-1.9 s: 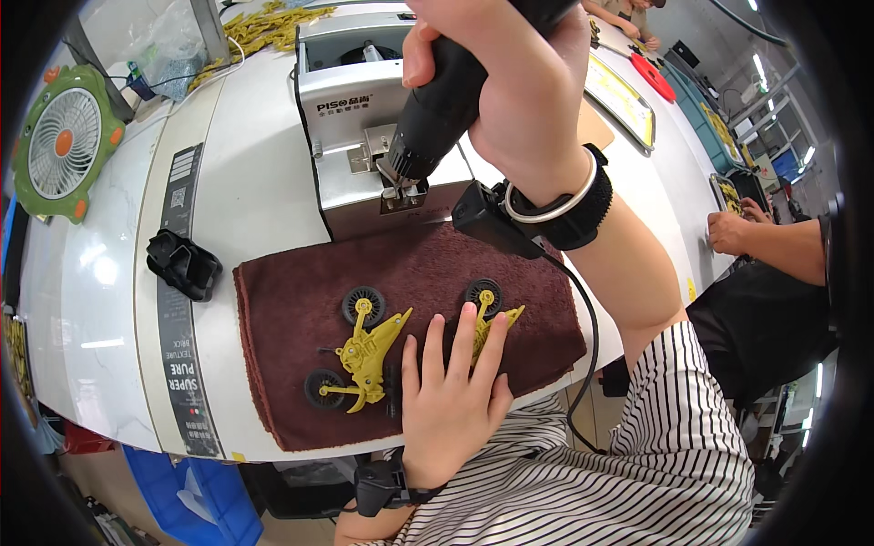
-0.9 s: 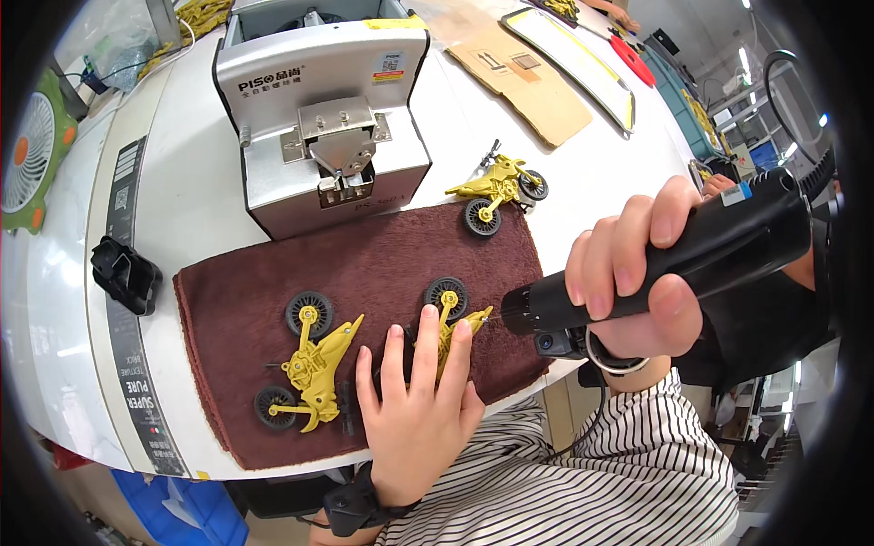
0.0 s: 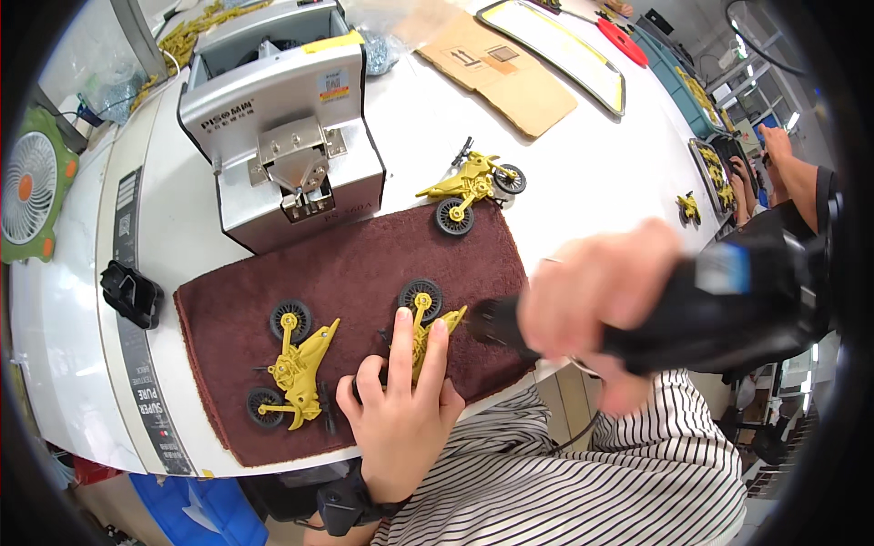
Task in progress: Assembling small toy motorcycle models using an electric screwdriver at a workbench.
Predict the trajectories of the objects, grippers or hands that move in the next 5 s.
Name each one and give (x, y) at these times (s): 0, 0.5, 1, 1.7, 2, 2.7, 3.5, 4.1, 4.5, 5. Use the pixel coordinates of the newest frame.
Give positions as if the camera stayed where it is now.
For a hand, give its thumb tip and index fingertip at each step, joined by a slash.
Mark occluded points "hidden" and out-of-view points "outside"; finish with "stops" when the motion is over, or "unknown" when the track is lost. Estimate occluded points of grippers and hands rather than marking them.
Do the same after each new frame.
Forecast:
black electric screwdriver: (655, 311) (598, 243) (609, 250) (631, 277) (640, 315) (646, 336) (639, 331) (644, 327) (644, 325) (643, 316)
yellow toy motorcycle: (418, 348) (416, 369) (449, 404) (472, 380) (467, 342) (602, 215) stops
yellow toy motorcycle: (294, 369) (294, 369) (294, 369) (294, 369) (294, 369) (291, 370) (356, 383) (419, 344) (405, 344) (410, 344)
left hand: (428, 384)/(431, 329) (446, 437)/(412, 349) (440, 490)/(433, 368) (490, 433)/(477, 367) (501, 392)/(477, 328) (310, 412)/(270, 367) (375, 408)/(337, 378) (485, 422)/(470, 365) (469, 421)/(477, 370) (404, 383)/(398, 320)
right hand: (613, 405)/(640, 301) (577, 226)/(575, 207) (584, 248)/(583, 222) (598, 283)/(609, 240) (638, 329)/(646, 279) (663, 356)/(667, 303) (649, 346)/(658, 297) (652, 348)/(658, 296) (642, 351)/(657, 295) (653, 346)/(653, 294)

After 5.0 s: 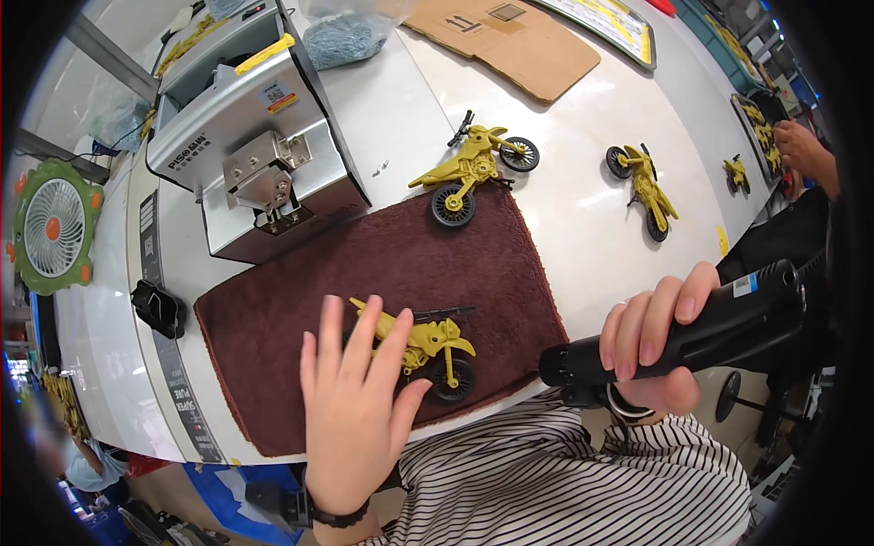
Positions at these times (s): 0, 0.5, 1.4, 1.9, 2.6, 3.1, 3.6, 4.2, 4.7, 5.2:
black electric screwdriver: (672, 337) (662, 367) (491, 465) (473, 438) (483, 293) (319, 353) (341, 317) (545, 304) (536, 458) (415, 459)
yellow toy motorcycle: (410, 348) (420, 374) (436, 387) (441, 388) (418, 413) hidden hidden (411, 423) (429, 389) (435, 387)
left hand: (407, 386)/(395, 324) (439, 397)/(419, 380) (463, 402)/(432, 383) (462, 404)/(440, 385) (454, 405)/(414, 385) (423, 393)/(394, 376) (420, 388)/(389, 378) (449, 401)/(421, 380) (456, 415)/(423, 385) (466, 413)/(432, 384)
right hand: (676, 381)/(689, 306) (763, 439)/(770, 309) outside/(521, 526) outside/(549, 452) (387, 402)/(393, 345) (307, 482)/(322, 418) (292, 453)/(304, 373) (426, 429)/(436, 354) outside/(530, 511) outside/(432, 501)

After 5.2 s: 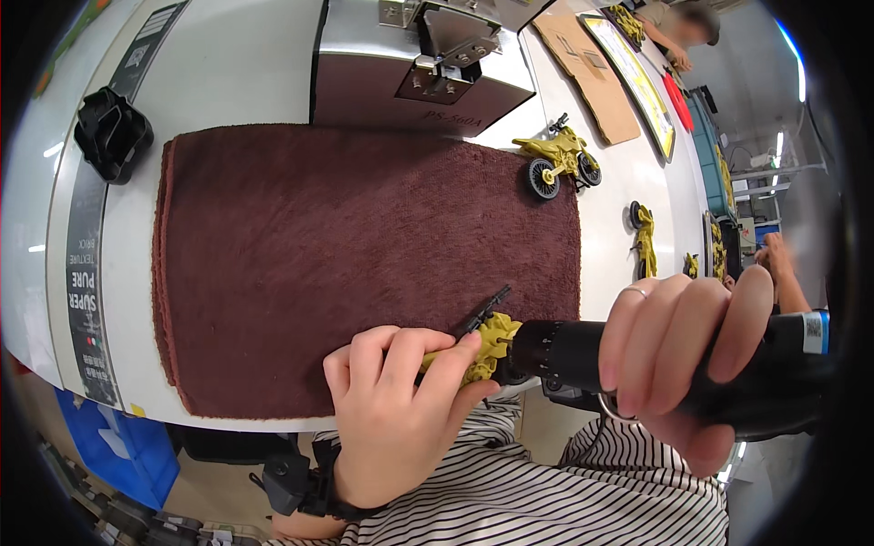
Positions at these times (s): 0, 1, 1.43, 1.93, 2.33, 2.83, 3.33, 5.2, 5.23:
black electric screwdriver: (676, 362) (764, 348) (739, 301) (584, 274) (607, 340) (719, 330) (733, 391) (615, 207) (615, 207)
yellow toy motorcycle: (475, 351) (464, 351) (445, 361) (384, 370) (442, 355) (453, 359) (469, 349) (553, 418) (554, 418)
left hand: (486, 388)/(469, 347) (475, 380)/(461, 340) (469, 370)/(451, 332) (424, 359)/(408, 327) (454, 359)/(434, 332) (471, 370)/(460, 330) (480, 382)/(464, 343) (512, 444)/(546, 409) (517, 447)/(548, 408)
right hand: (674, 491)/(723, 375) (728, 458)/(741, 234) (788, 365)/(711, 221) (609, 430)/(720, 257) (649, 452)/(771, 274) (635, 371)/(735, 267) (717, 443)/(786, 331) (584, 440)/(596, 402) (583, 439)/(595, 403)

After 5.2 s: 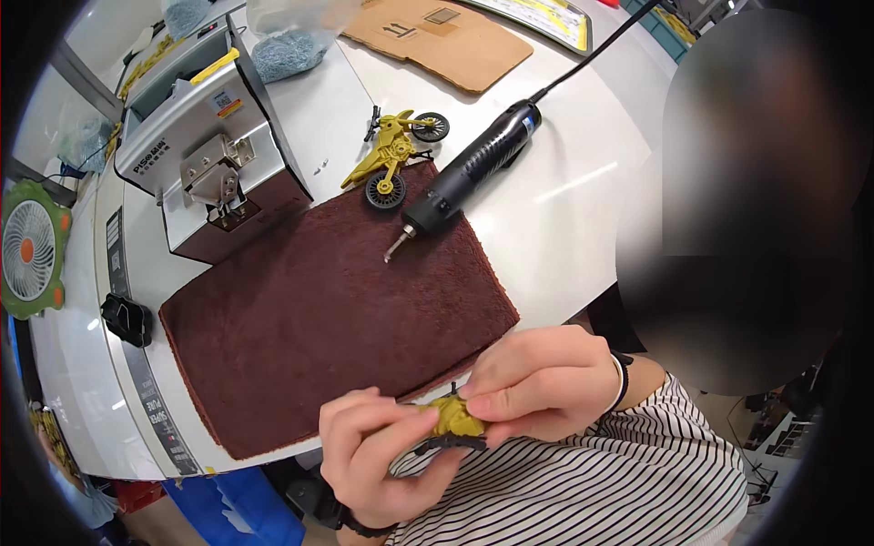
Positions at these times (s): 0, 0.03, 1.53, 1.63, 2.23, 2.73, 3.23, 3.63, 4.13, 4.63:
yellow toy motorcycle: (451, 419) (453, 419) (493, 433) (486, 425) (466, 429) (489, 428) (479, 421) stops
left hand: (454, 442)/(438, 412) (459, 444)/(440, 410) (465, 445)/(467, 408) (464, 440)/(462, 401) (506, 434)/(455, 400) (473, 408)/(460, 414) (490, 442)/(454, 400) (493, 436)/(462, 394) (489, 433)/(465, 385) (522, 447)/(467, 392)
right hand: (480, 440)/(466, 403) (483, 438)/(472, 403) (512, 448)/(492, 401) (507, 442)/(487, 396) (501, 435)/(484, 407) (521, 428)/(498, 402) (487, 431)/(482, 394) (489, 440)/(486, 396) (483, 440)/(485, 396) (485, 431)/(486, 391)

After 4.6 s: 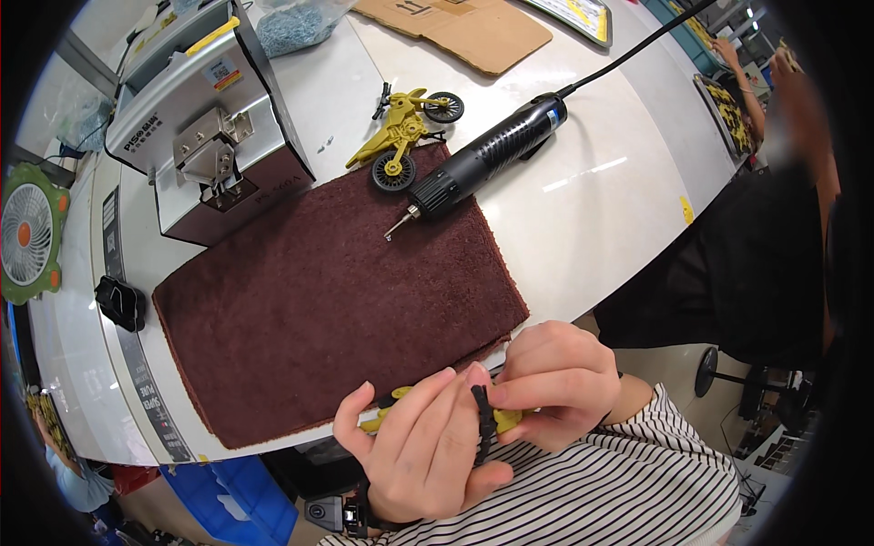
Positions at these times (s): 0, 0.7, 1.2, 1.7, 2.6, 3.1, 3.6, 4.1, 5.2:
black electric screwdriver: (486, 156) (486, 156) (486, 156) (486, 156) (486, 156) (486, 156) (484, 151) (548, 184) (630, 188)
yellow toy motorcycle: (485, 418) (474, 424) (468, 422) (486, 419) (394, 382) (371, 340) (375, 334) (341, 341) (336, 362)
left hand: (525, 454)/(469, 390) (501, 483)/(489, 410) (501, 465)/(471, 431) (497, 443)/(464, 408) (470, 428)/(406, 393) (460, 364)/(424, 317) (477, 365)/(428, 315) (451, 387)/(379, 329) (66, 313)/(68, 307)
right hand: (487, 434)/(491, 394) (495, 444)/(495, 415) (491, 436)/(488, 414) (489, 420)/(483, 396) (422, 338)/(412, 323) (505, 173)/(499, 216) (483, 104)/(500, 158) (581, 127)/(533, 144) (687, 132)/(609, 75)

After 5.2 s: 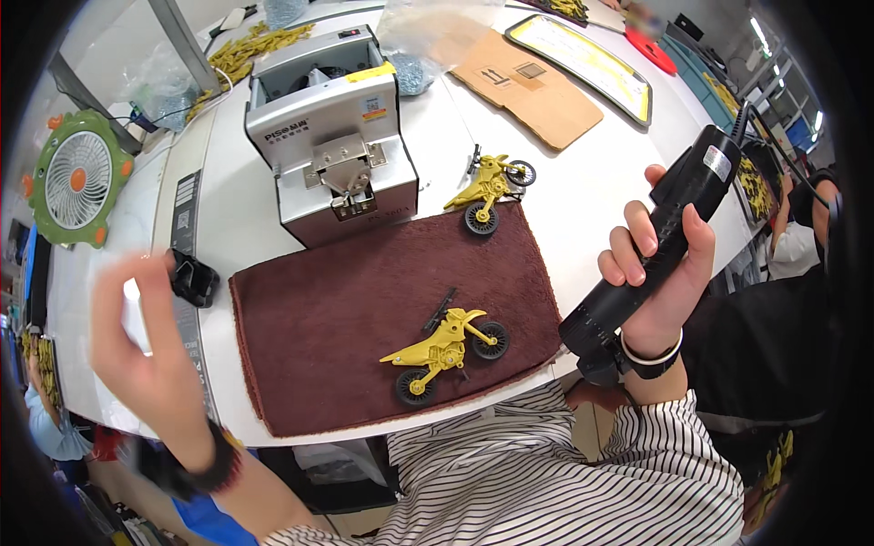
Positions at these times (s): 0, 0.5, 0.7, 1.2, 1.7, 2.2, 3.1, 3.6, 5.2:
black electric screwdriver: (653, 243) (625, 139) (476, 58) (417, 233) (506, 234) (410, 46) (498, 179) (505, 284) (596, 310)
yellow toy motorcycle: (442, 349) (442, 349) (438, 349) (386, 380) (386, 380) (444, 345) stops
left hand: (159, 263)/(161, 258) (336, 234)/(325, 204) (495, 387)/(479, 349) (423, 356)/(351, 245) (488, 385)/(397, 304) (508, 381)/(489, 333) (513, 401)/(494, 335) (511, 399)/(494, 345) (503, 402)/(482, 343)
right hand: (693, 204)/(645, 162) (652, 78)/(589, 41) outside (462, 119)/(320, 221) (599, 118)/(412, 260) outside (545, 104)/(438, 70) (551, 317)/(538, 236) (738, 358)/(740, 182)

